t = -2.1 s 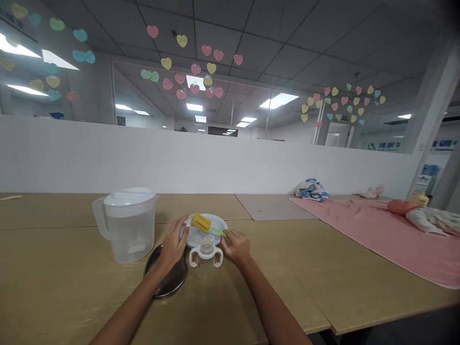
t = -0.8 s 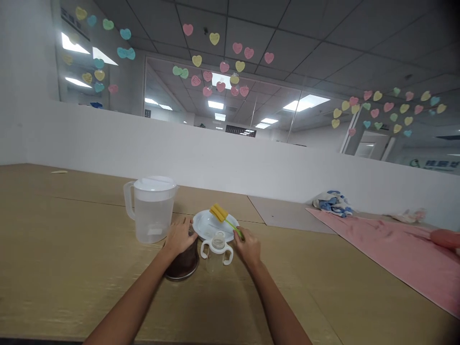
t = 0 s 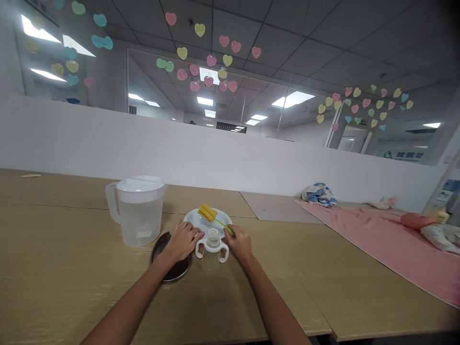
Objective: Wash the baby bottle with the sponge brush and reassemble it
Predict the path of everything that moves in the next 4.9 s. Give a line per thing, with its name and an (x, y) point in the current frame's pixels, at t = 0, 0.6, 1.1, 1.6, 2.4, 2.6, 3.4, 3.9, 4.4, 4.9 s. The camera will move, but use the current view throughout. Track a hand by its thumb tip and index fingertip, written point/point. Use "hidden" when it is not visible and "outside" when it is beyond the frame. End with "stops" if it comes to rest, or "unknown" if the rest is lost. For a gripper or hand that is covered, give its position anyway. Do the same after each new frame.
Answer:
silicone nipple with weighted straw: hidden hidden (191, 218) (195, 214) (181, 220) hidden hidden hidden hidden (177, 263)
left hand: (202, 233)/(202, 235) (202, 231)/(202, 233) (192, 221)/(196, 218) (191, 220)/(193, 216) (185, 220)/(187, 216) (186, 231)/(191, 230) (189, 241)/(187, 244) (184, 243)/(189, 243) stops
right hand: (227, 229)/(226, 227) (228, 228)/(227, 226) (229, 228)/(228, 226) (228, 231)/(229, 231) (230, 230)/(231, 237) (230, 230)/(232, 236) (230, 229)/(232, 236) (231, 229)/(232, 234) (230, 229)/(231, 233) (229, 233)/(227, 231)

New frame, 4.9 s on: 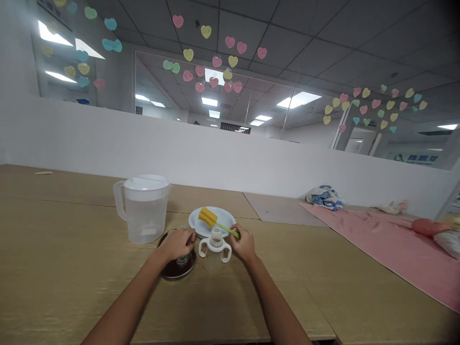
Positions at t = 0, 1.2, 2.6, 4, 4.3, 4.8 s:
left hand: (188, 244)/(192, 243) (194, 234)/(190, 240) (198, 230)/(197, 233) (197, 232)/(199, 230) stops

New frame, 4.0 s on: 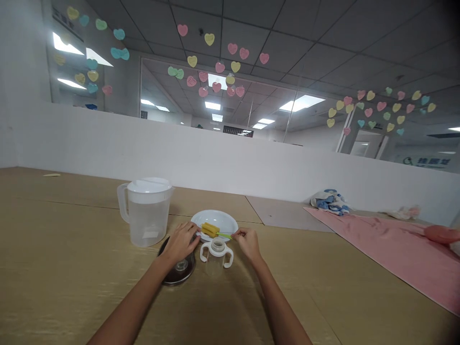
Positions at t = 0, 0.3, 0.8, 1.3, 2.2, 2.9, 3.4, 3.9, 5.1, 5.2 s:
yellow sponge brush with green handle: (218, 234) (218, 233) (228, 227) (225, 230) (234, 220) (215, 212) (250, 210) (253, 213) (241, 235) (233, 236)
clear baby bottle with white handles: (217, 256) (217, 256) (217, 256) (217, 256) (217, 256) (217, 256) (217, 256) (217, 256) (205, 251) (200, 243)
white screw collar ring: hidden hidden hidden hidden hidden (194, 203) (181, 256) (181, 264) stops
left hand: (199, 235)/(201, 233) (200, 235)/(201, 233) (200, 235)/(200, 234) (199, 235)/(200, 233) (221, 226)/(218, 222) (194, 202)/(194, 200) (184, 256)/(186, 248) (188, 260)/(190, 247) (220, 255)/(213, 236) (217, 248)/(210, 231)
right hand: (235, 235)/(232, 238) (235, 234)/(233, 238) (239, 230)/(236, 231) (239, 230)/(237, 234) (245, 226)/(241, 227) (237, 217)/(237, 219) (256, 222)/(257, 225) (259, 226)/(260, 229) (256, 223)/(252, 230) (253, 222)/(250, 229)

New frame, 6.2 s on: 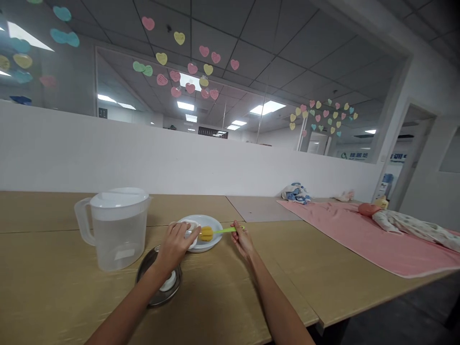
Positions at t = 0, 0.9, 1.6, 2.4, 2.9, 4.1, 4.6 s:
yellow sponge brush with green handle: (217, 232) (231, 224) (222, 250) (223, 227) stops
clear baby bottle with white handles: (183, 237) (172, 236) (214, 273) (209, 267) stops
silicone nipple with weighted straw: (167, 271) (167, 271) (167, 271) (166, 268) hidden (186, 239) (189, 238)
thin wire straw brush: (202, 233) (202, 233) (202, 233) (202, 233) (201, 234) (207, 231) (212, 231)
left hand: (190, 233)/(200, 228) (181, 233)/(187, 222) (218, 278)/(225, 258) (163, 243)/(160, 248) unknown
right hand: (234, 222)/(231, 226) (249, 221)/(246, 229) (222, 244)/(218, 244) (222, 233)/(221, 232) (216, 234)/(217, 230) (223, 229)/(220, 232) (234, 222)/(232, 224)

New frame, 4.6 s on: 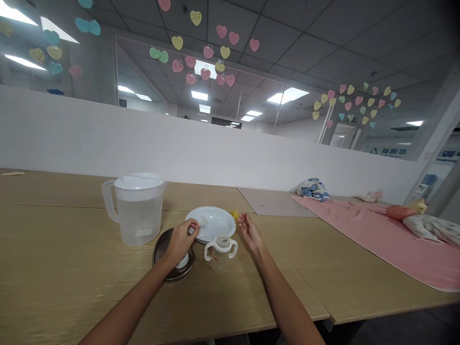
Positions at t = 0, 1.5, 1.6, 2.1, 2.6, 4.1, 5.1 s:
left hand: (199, 227)/(199, 227) (199, 228)/(201, 229) (200, 229)/(202, 230) (202, 229)/(203, 230) (203, 229)/(205, 230) stops
right hand: (245, 213)/(243, 215) (243, 214)/(239, 215) (242, 215)/(238, 215) (241, 216)/(238, 215) (240, 216)/(237, 215) (238, 217)/(234, 218) (234, 219)/(231, 220)

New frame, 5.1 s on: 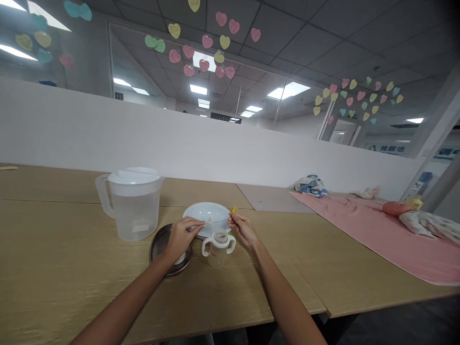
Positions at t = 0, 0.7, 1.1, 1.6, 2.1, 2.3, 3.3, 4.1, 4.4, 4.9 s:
right hand: (233, 215)/(229, 216) (230, 217)/(226, 218) (230, 217)/(226, 218) (229, 218)/(225, 219) (228, 218)/(224, 219) (227, 219)/(224, 220) (223, 224)/(220, 224) (222, 224)/(218, 219) (226, 219)/(224, 210) (233, 214)/(234, 208)

